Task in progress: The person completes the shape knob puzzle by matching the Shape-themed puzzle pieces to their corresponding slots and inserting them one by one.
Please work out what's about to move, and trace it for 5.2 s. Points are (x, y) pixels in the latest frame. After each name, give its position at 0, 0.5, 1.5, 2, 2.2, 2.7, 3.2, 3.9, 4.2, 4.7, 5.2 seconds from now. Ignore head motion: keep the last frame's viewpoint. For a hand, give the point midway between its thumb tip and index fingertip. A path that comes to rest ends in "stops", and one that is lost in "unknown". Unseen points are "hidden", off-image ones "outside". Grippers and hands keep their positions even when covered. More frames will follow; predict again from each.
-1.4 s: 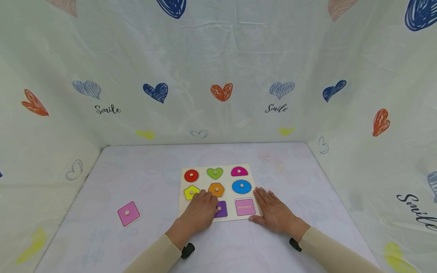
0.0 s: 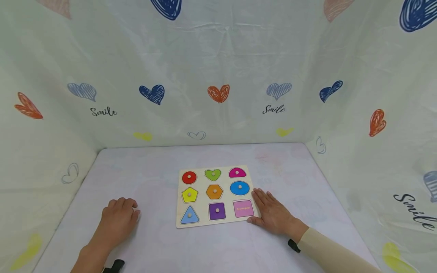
pink rectangle knob puzzle piece: (126, 217) (126, 217) (129, 215) (129, 215) (128, 215) (129, 215) (130, 214) (134, 211) (138, 209) (152, 205) (177, 200)
left hand: (132, 214) (117, 217) (121, 216) (121, 217) (122, 217) (122, 217) (123, 216) (127, 212) (132, 210) (146, 206) (173, 201)

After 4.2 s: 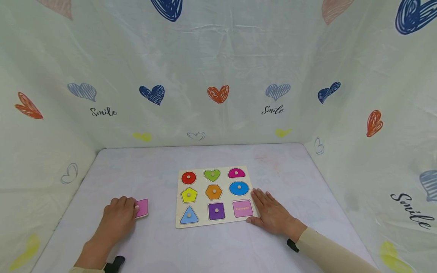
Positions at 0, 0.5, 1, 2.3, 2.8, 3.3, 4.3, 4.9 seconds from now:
pink rectangle knob puzzle piece: (138, 209) (152, 205) (177, 200) (229, 206) (234, 208) (235, 208) (243, 207) (243, 208)
left hand: (131, 210) (145, 206) (172, 201) (227, 206) (232, 208) (235, 208) (241, 206) (243, 206)

